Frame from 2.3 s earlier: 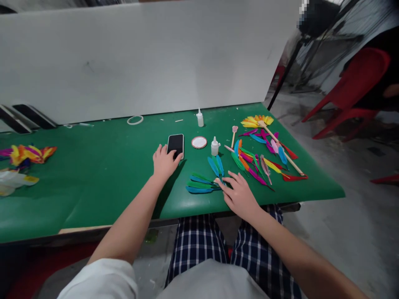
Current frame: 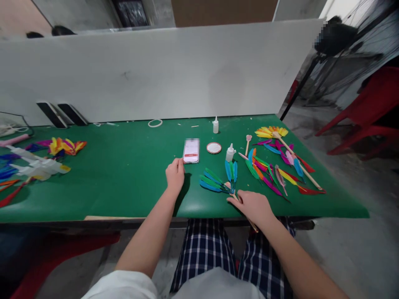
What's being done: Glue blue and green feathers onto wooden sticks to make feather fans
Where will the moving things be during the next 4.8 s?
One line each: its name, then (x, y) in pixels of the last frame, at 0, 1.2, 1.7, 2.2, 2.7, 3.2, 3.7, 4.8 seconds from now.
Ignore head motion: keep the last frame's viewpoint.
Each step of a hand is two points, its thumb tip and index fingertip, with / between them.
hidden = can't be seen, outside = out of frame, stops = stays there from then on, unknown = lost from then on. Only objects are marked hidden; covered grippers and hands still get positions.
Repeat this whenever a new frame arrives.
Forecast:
blue and green feather fan with wooden handle: (227, 187) (227, 186) (227, 186) (222, 185) (230, 188) (235, 191) stops
left hand: (181, 160)/(185, 164) (232, 194)/(231, 188) (231, 191)/(230, 185) (228, 190)/(226, 183) (235, 195)/(234, 193) (229, 190)/(227, 188) (229, 187)/(228, 188) (231, 188)/(230, 191)

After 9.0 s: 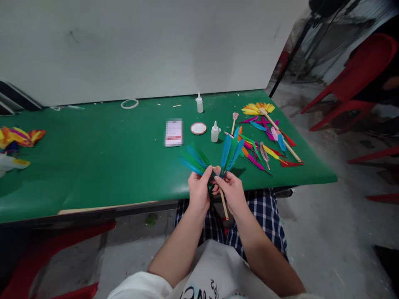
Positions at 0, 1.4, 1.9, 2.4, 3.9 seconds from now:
blue and green feather fan with wooden handle: (216, 170) (219, 170) (219, 171) (219, 170) (205, 162)
left hand: (211, 166)/(211, 171) (210, 169)/(208, 177) (213, 169)/(210, 175) (213, 170)/(212, 173) (187, 142)/(189, 136)
right hand: (214, 176)/(214, 174) (218, 174)/(217, 173) (217, 174)/(217, 173) (216, 175)/(215, 173) (218, 172)/(219, 161)

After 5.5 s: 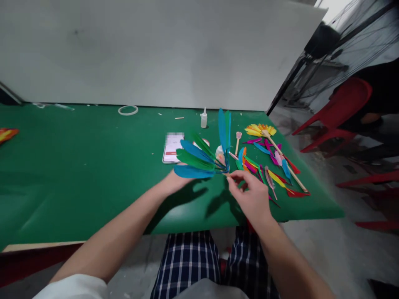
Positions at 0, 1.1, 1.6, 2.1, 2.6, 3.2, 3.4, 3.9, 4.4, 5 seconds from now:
blue and green feather fan with wooden handle: (218, 165) (211, 164) (209, 162) (211, 163) (208, 160) (206, 159) (208, 158) (198, 153) (194, 142) (196, 143)
green feather: hidden (232, 143) (230, 143) (231, 145) (228, 141) (223, 141) (229, 144) hidden hidden hidden
right hand: (230, 180)/(228, 178) (219, 156)/(220, 159) (218, 158)/(218, 160) (216, 158)/(218, 159) (219, 155)/(220, 157) (254, 142)/(246, 146) (250, 142)/(242, 147) (249, 142)/(243, 147) (242, 143)/(237, 148) (240, 144)/(235, 149)

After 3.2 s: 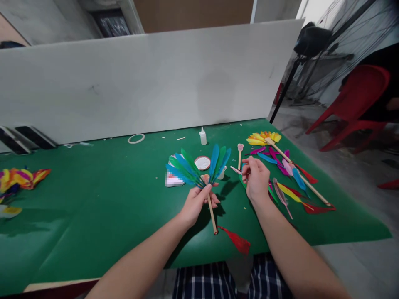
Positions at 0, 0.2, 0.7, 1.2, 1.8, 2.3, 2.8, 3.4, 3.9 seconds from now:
blue and green feather fan with wooden handle: (205, 180) (207, 180) (194, 177) (191, 165) (194, 165) (194, 165) (194, 165) (206, 178) (206, 180)
green feather: (221, 159) (226, 162) hidden hidden hidden hidden hidden (229, 156) (231, 167)
left hand: (212, 183)/(218, 186) (210, 184)/(216, 186) (200, 185)/(201, 178) (197, 176)/(194, 175) (199, 177)/(195, 176) (200, 178)/(196, 176) (201, 178)/(197, 176) (205, 193)/(215, 192) (211, 184)/(211, 181)
right hand: (252, 157)/(245, 162) (248, 158)/(241, 163) (248, 158)/(242, 162) (240, 160)/(237, 165) (238, 160)/(235, 166) (237, 160)/(235, 166) (237, 160)/(235, 166) (233, 171)/(226, 170) (222, 179)/(223, 179)

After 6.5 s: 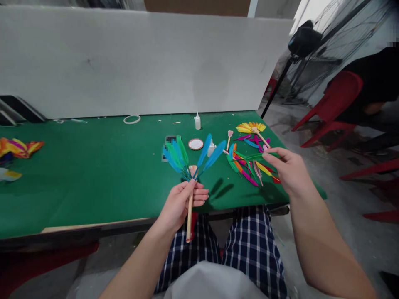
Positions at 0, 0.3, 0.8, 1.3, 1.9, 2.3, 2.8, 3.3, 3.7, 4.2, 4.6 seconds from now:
blue and green feather fan with wooden handle: (193, 173) (201, 176) stops
green feather: (252, 156) (256, 165) (231, 198) (244, 261) (240, 239) (237, 252) (236, 254) (236, 238) (234, 231) (233, 215) (228, 218)
left hand: (198, 180)/(202, 186) (207, 180)/(199, 197) (232, 203)/(228, 211) (237, 279)/(232, 287) (234, 244)/(229, 257) (235, 254)/(232, 267) (238, 257)/(236, 270) (235, 243)/(236, 257) (235, 236)/(236, 248) (227, 222)/(225, 234) (226, 219)/(227, 227)
right hand: (262, 155)/(263, 154) (264, 163)/(264, 163) (233, 199)/(232, 200) (236, 272)/(235, 271) (234, 242)/(233, 244) (236, 253)/(235, 250) (235, 254)/(235, 252) (238, 235)/(239, 237) (238, 226)/(239, 232) (244, 208)/(239, 202) (231, 216)/(229, 218)

